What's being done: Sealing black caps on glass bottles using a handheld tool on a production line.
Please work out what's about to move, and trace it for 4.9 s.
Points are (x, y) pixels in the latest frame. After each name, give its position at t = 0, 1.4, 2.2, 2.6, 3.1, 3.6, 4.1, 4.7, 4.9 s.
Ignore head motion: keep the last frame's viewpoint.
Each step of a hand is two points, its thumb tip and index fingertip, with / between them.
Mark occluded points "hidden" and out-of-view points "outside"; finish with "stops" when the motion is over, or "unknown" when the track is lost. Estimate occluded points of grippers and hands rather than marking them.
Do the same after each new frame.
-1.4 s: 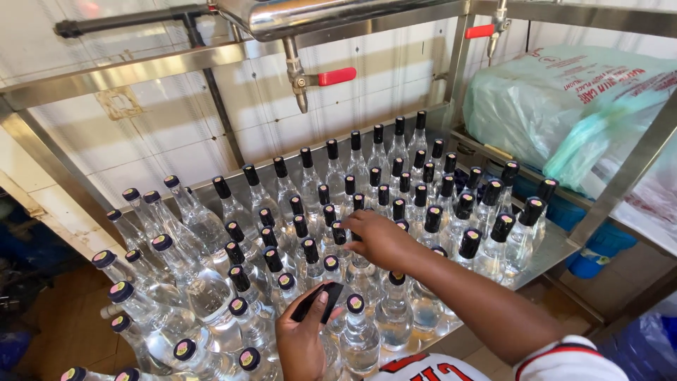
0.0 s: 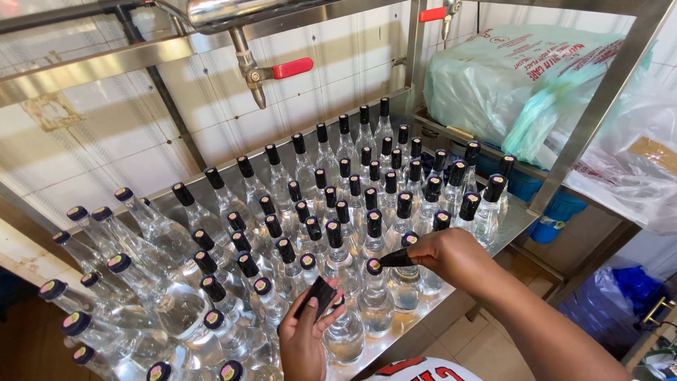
black shrink cap sleeve: (315, 298) (322, 313) (345, 311) (378, 305) (349, 302) (318, 249) (302, 258) (298, 262) (299, 264)
black shrink cap sleeve: (398, 258) (372, 262) (368, 274) stops
left hand: (312, 297)/(323, 281) (319, 312)/(326, 297) (345, 313)/(333, 298) (374, 320)/(367, 297) (335, 322)/(334, 293) (268, 274)/(265, 249) (301, 284)/(300, 257) (284, 297)/(281, 265) (282, 300)/(281, 265)
right hand: (409, 264)/(398, 258) (374, 272)/(352, 259) (368, 297)/(356, 260) (384, 287)/(383, 292) (372, 297)/(374, 299) (330, 244)/(324, 240) (283, 257)/(278, 238) (302, 277)/(290, 264) (304, 272)/(294, 270)

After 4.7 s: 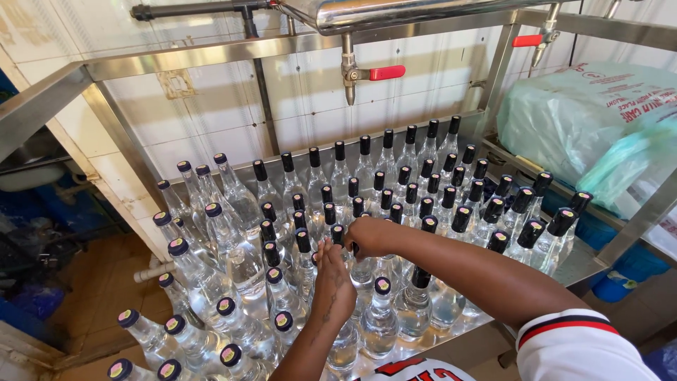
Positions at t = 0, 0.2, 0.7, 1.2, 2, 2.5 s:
black shrink cap sleeve: (357, 250) (357, 252) (359, 251) (359, 254) (397, 224) hidden
left hand: (340, 277)/(343, 248) (338, 278)/(343, 248) (340, 276)/(340, 246) (343, 270)/(340, 242) (391, 232)/(382, 218) outside
right hand: (359, 263)/(350, 250) (362, 259)/(353, 255) (360, 255)/(351, 253) (364, 264)/(343, 234) (530, 326)/(527, 321) outside

